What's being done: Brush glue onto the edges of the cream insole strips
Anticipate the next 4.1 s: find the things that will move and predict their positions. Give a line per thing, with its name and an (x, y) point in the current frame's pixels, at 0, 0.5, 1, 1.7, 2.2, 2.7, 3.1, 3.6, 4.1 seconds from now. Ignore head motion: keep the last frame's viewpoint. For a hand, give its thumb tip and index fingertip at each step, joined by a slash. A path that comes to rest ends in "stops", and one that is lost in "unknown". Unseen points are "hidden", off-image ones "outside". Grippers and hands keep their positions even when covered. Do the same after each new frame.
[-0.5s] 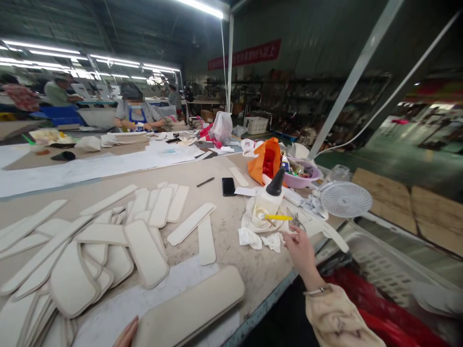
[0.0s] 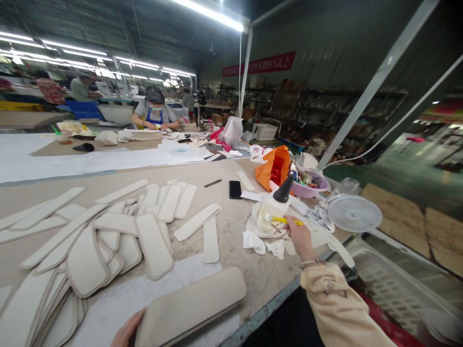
yellow-handled glue brush: (284, 221) (280, 229) (288, 240) (200, 307) (200, 305) (256, 281) (220, 306) (206, 313) (264, 287)
right hand: (288, 215)/(283, 220) (277, 230)/(275, 228) (300, 237)/(294, 240) (201, 307)/(203, 303) (194, 307)/(196, 305) (253, 279)/(255, 278) (221, 301)/(222, 300) (205, 310)/(207, 313) (262, 284)/(263, 286)

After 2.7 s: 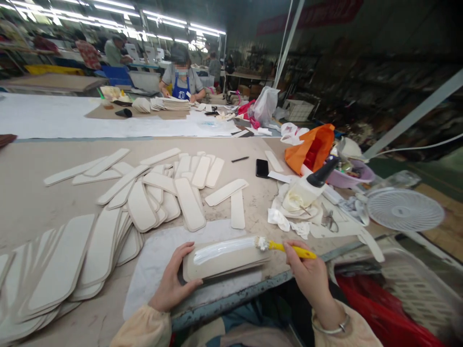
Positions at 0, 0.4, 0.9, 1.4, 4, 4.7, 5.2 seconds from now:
yellow-handled glue brush: (286, 249) (254, 260) (239, 262) (293, 255) hidden (309, 266) (281, 245)
narrow cream insole strip: hidden hidden hidden hidden (259, 233) (245, 270) (233, 253)
left hand: (199, 277)/(193, 250) (201, 283)/(193, 250) (200, 282)/(193, 250) (199, 278)/(192, 250) (218, 248)/(223, 249) (197, 277)/(194, 283) (195, 253)/(190, 264)
right hand: (286, 246)/(285, 246) (258, 255)/(256, 256) (241, 259)/(240, 263) (293, 252)/(292, 254) unknown

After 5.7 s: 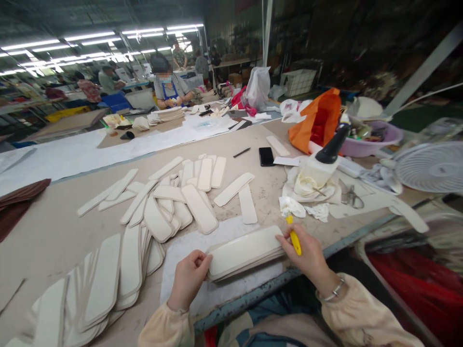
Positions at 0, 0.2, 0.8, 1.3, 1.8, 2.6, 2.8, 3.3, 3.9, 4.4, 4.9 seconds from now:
yellow-handled glue brush: (294, 236) (294, 234) (292, 230) (295, 228) (296, 196) (317, 171) (324, 174) (327, 180) (339, 185) (323, 193) (301, 229)
narrow cream insole strip: (245, 251) (244, 251) (244, 250) (244, 249) (241, 240) (284, 261) (289, 262) (298, 272) (304, 291) (295, 292) (273, 303)
wide beige insole strip: (245, 256) (245, 256) (245, 256) (246, 252) (245, 245) (305, 281) (312, 283) (325, 295) (343, 332) (327, 331) (295, 337)
left hand: (211, 255)/(208, 266) (212, 256)/(208, 266) (212, 255)/(207, 251) (211, 254)/(207, 247) (237, 251)/(240, 234) (282, 313)/(284, 293) (293, 319)/(288, 296) (304, 334)/(297, 308) (274, 314)/(294, 301) (288, 282)/(290, 270) (275, 305)/(270, 281)
right hand: (280, 238)/(289, 239) (281, 237)/(288, 238) (280, 236)/(286, 231) (282, 236)/(289, 232) (277, 214)/(292, 202) (297, 191)/(313, 174) (304, 194)/(319, 176) (308, 200)/(324, 182) (317, 211)/(332, 188) (301, 220)/(316, 198) (288, 247)/(296, 228)

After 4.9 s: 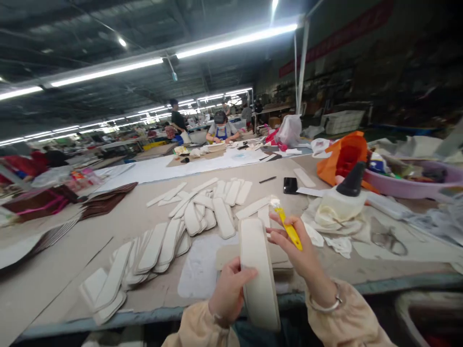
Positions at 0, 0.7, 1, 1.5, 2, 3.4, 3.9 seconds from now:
yellow-handled glue brush: (287, 226) (294, 235) (291, 237) (262, 256) (261, 257) (240, 276) (239, 275)
narrow cream insole strip: (258, 273) (271, 287) (269, 292) (227, 270) (222, 281) (198, 306) (193, 305)
wide beige insole strip: (260, 274) (274, 288) (271, 293) (227, 273) (223, 284) (199, 310) (194, 309)
left hand: (259, 273)/(261, 263) (272, 288)/(272, 277) (268, 286)/(267, 271) (218, 259)/(216, 246) (194, 259)/(205, 251) (178, 295)/(179, 286) (176, 291)/(174, 287)
right hand: (274, 235)/(286, 227) (277, 245)/(292, 237) (276, 247)/(289, 239) (246, 281)/(259, 261) (244, 279)/(258, 260) (227, 305)/(238, 281) (229, 300)/(238, 281)

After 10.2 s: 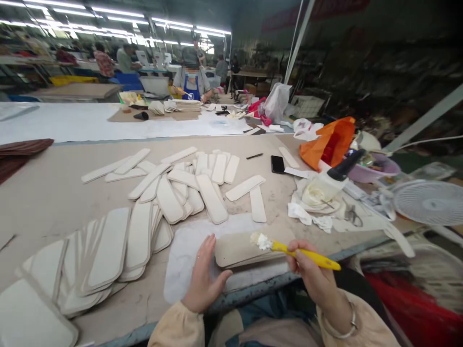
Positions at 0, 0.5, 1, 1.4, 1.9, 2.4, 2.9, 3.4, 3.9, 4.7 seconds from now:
yellow-handled glue brush: (297, 253) (292, 252) (354, 258) (366, 262) (362, 261) (350, 259) (306, 254) (261, 246) (294, 241) (270, 256)
wide beige insole strip: (251, 248) (254, 244) (262, 243) (266, 237) (263, 207) (274, 247) (265, 245) stops
left hand: (226, 269)/(215, 241) (220, 266)/(226, 249) (226, 266)/(234, 245) (230, 250)/(236, 241) (216, 206)/(215, 216) (235, 238)/(231, 237) (219, 269)/(225, 260) (224, 273)/(230, 263) stops
right hand: (296, 251)/(290, 252) (291, 254)/(286, 252) (348, 258)/(345, 252) (360, 262)/(356, 256) (356, 261)/(352, 254) (343, 261)/(340, 253) (305, 258)/(298, 252) (258, 244)/(254, 251) (292, 237)/(291, 247) (267, 253)/(264, 261)

